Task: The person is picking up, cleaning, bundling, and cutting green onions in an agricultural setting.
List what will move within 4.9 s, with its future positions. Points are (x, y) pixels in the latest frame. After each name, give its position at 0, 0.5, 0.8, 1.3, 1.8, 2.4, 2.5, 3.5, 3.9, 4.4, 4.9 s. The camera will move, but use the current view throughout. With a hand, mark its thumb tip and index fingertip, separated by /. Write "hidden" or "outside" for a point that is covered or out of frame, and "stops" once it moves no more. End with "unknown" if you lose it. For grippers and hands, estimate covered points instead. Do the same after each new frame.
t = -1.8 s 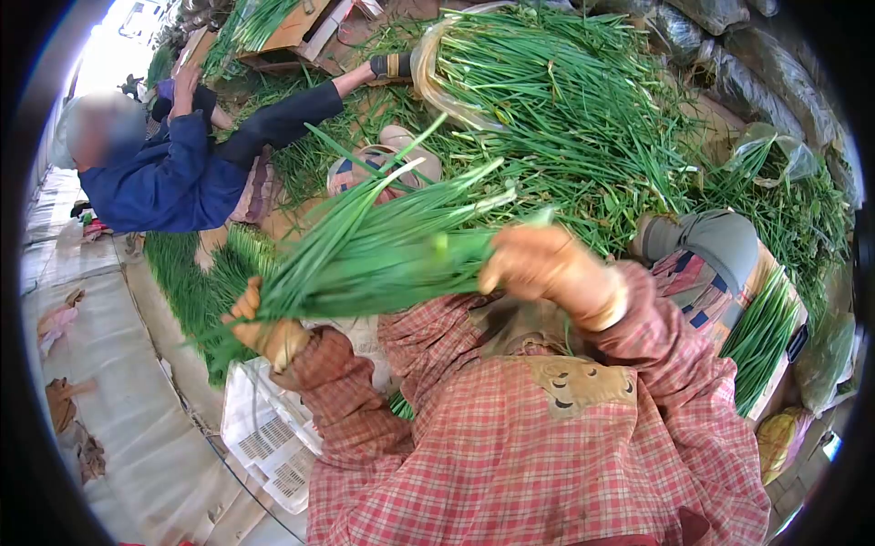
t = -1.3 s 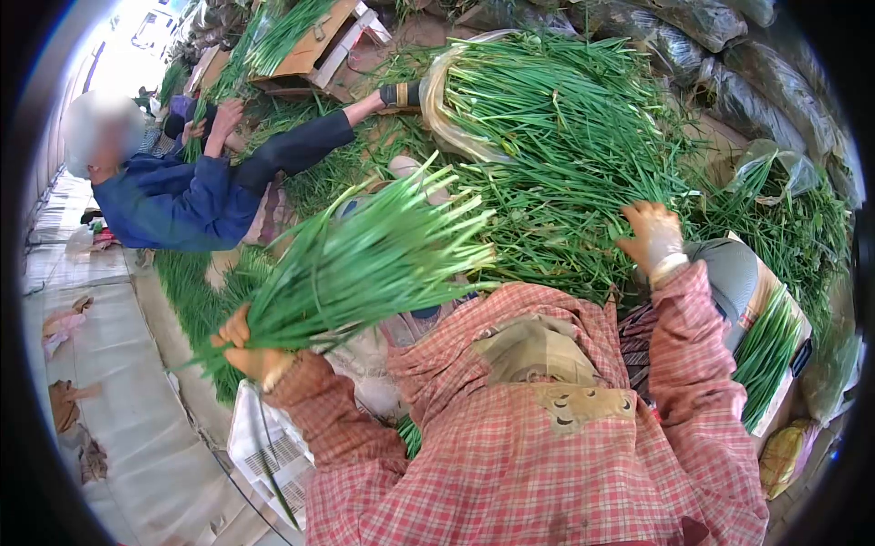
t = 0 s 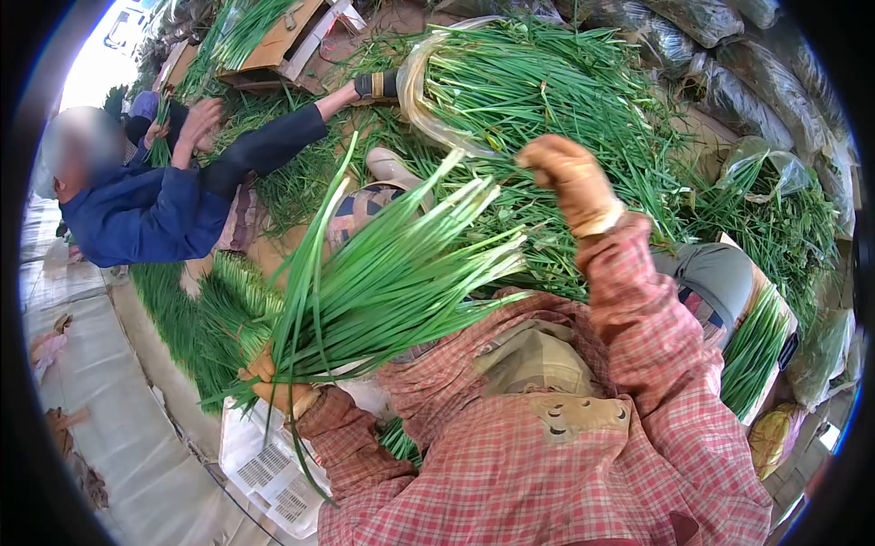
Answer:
left hand: (251, 357)/(266, 360) (267, 356)/(278, 340) (282, 351)/(282, 342) (282, 349)/(283, 338) (299, 353)/(294, 349) (300, 360)/(304, 369) (295, 361)/(301, 371) (326, 360)/(323, 358) (316, 363)/(321, 362) (308, 360)/(307, 358) (273, 367)/(288, 379)
right hand: (526, 157)/(521, 165) (448, 179)/(474, 173) (423, 192)/(427, 195) (445, 179)/(439, 172) (531, 237)/(536, 210) (512, 302)/(498, 269) (512, 298)/(497, 265) (482, 266)/(486, 220) (480, 283)/(482, 265) (494, 307)/(493, 280) (580, 239)/(579, 233)

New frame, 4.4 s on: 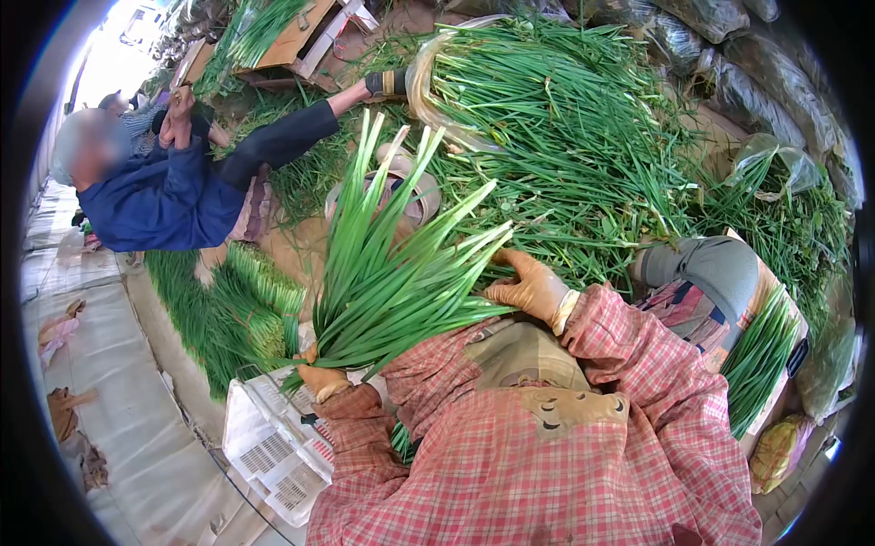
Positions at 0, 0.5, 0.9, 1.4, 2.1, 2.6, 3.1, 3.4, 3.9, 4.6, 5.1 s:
bunch of green onions: (394, 273) (396, 279) (378, 289) (396, 284) (390, 294) (383, 303) (326, 306) (226, 199) (332, 271) (327, 307) (335, 312)
left hand: (310, 344)/(310, 342) (275, 348)/(288, 360) (265, 344)/(275, 357) (255, 347)/(271, 356) (259, 344)/(272, 359) (242, 351)/(260, 367) (155, 334)/(192, 355) unknown
right hand: (486, 292)/(487, 267) (575, 226)/(574, 221) (463, 272)/(466, 263) (529, 256)/(534, 247) (657, 201)/(658, 191) (471, 346)/(474, 339) (435, 421)/(425, 408) (489, 373)/(461, 374) (432, 294)/(424, 220) (373, 298)/(365, 285) (414, 442)/(412, 431)

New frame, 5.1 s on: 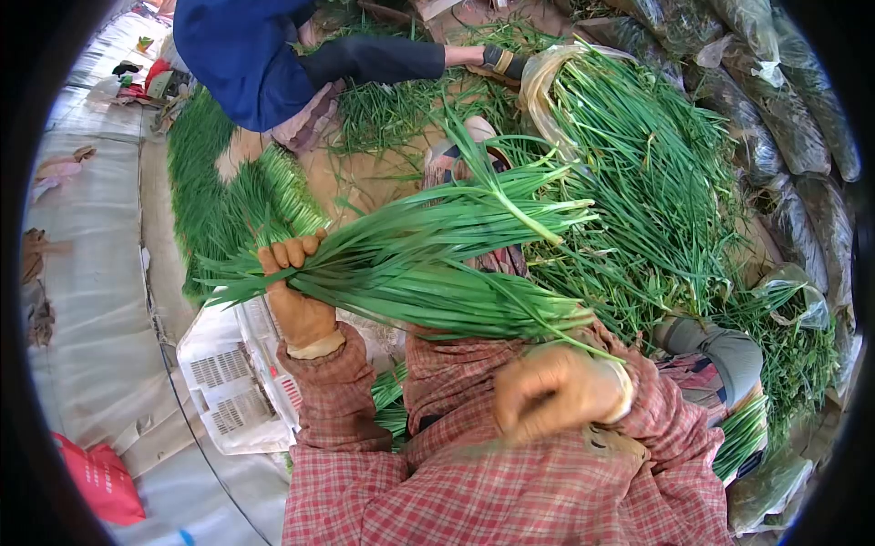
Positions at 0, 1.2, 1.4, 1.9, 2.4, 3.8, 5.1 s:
bunch of green onions: (417, 262) (413, 255) (406, 258) (408, 252) (433, 251) (658, 233) (509, 268)
left hand: (257, 249)/(280, 272) (252, 231)/(275, 261) (262, 221)/(283, 241) (263, 224)/(286, 242) (248, 207)/(277, 243) (651, 286)/(658, 290) (439, 378)/(450, 358)
right hand: (510, 433)/(508, 420) (495, 235)/(512, 207) (511, 226)/(488, 187) (592, 233)/(534, 212) (594, 271)/(605, 199) (589, 358)/(579, 339) (604, 203)/(609, 188)

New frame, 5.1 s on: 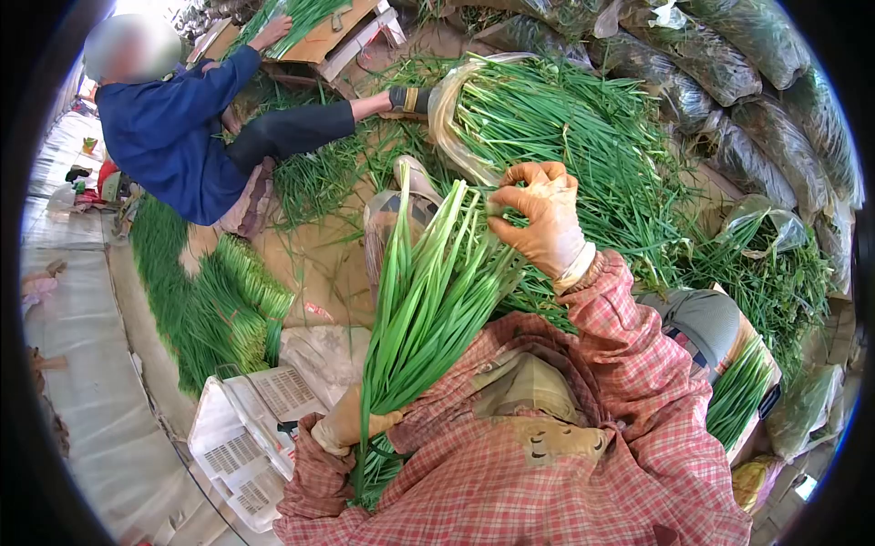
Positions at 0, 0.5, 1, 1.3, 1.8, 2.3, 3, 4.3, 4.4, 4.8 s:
bunch of green onions: (427, 311) (447, 323) (450, 333) (465, 332) (469, 333) (473, 340) (479, 349) (488, 340) (490, 342) (489, 326)
left hand: (401, 420)/(408, 399) (404, 416)/(406, 392) (412, 407)/(411, 371) (419, 405)/(405, 360) (429, 414)/(405, 370) (421, 414)/(412, 373) (425, 416)/(414, 377) (425, 416)/(435, 379) (425, 417)/(438, 380) (414, 397)/(444, 351)
right hand: (498, 224)/(497, 209) (692, 241)/(687, 255) (502, 266)/(510, 247) (630, 418)/(619, 412) (568, 317)/(578, 291) (504, 345)/(510, 344) (549, 320)/(550, 307) (639, 261)/(637, 252) (680, 246)/(683, 237) (540, 370)/(535, 359)

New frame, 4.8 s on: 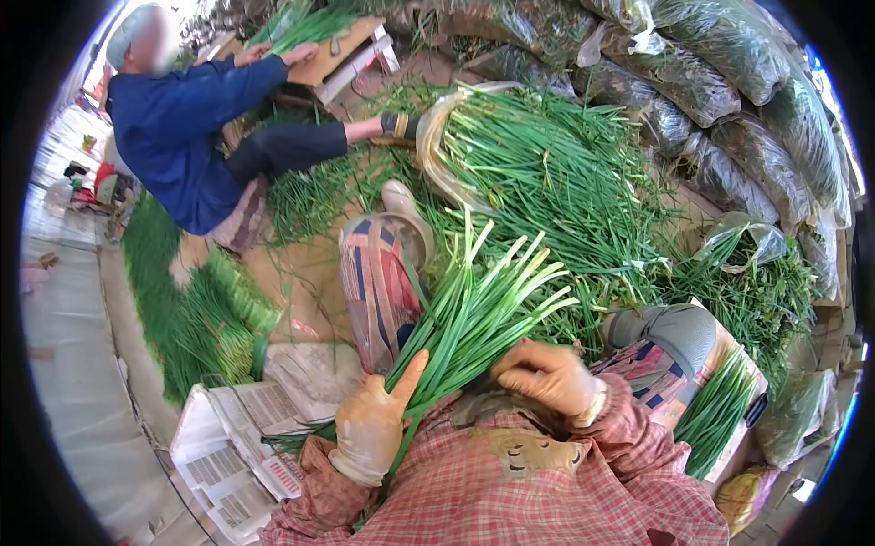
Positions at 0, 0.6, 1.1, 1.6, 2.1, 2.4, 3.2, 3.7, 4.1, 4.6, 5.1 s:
bunch of green onions: (462, 334) (521, 187) (650, 213) (523, 306) (492, 314) (498, 313) (482, 321) (342, 119) (426, 105) (490, 122) (459, 135)
left hand: (391, 401)/(420, 356) (428, 281)/(477, 215) (453, 431)/(500, 337) (485, 225)/(509, 183) (469, 237)/(503, 204) (481, 254)/(524, 230) (435, 212)/(458, 176) (253, 0)/(254, 4) (222, 15)/(237, 14) (359, 7)/(364, 13) (140, 160)/(173, 181)
right hand: (510, 375)/(506, 365) (549, 230)/(474, 201) (667, 276)/(602, 250) (530, 377)/(519, 318) (572, 289)/(543, 265) (435, 195)/(419, 166) (529, 240)/(506, 167) (662, 284)/(657, 255) (622, 222)/(616, 188) (493, 145)/(518, 136) (600, 231)/(609, 229)

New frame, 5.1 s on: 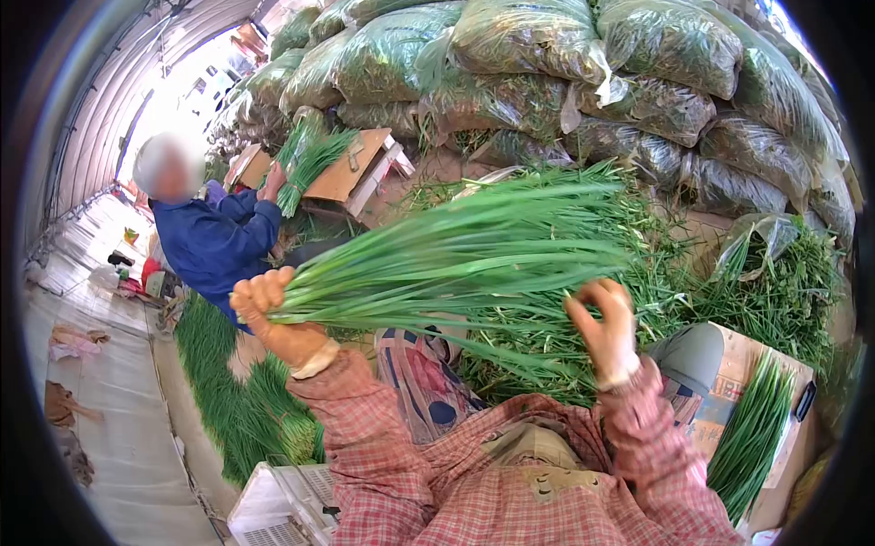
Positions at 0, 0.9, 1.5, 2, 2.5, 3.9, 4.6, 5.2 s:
bunch of green onions: (437, 262) (592, 246) (600, 215) (729, 540) (782, 443) (751, 425) stops
left hand: (236, 297)/(259, 309) (587, 454)/(604, 369) (625, 263)/(638, 273) (719, 545)/(719, 540) (746, 388)/(748, 374) (766, 423)/(766, 422) (767, 419)/(766, 419) (768, 415)/(770, 411)
right hand: (569, 300)/(578, 296) (587, 328)/(572, 300) (662, 335)/(684, 291) (749, 535)/(768, 503) (774, 460)/(802, 436) (783, 429)/(782, 425) (781, 414)/(778, 425) (778, 419)/(777, 423)

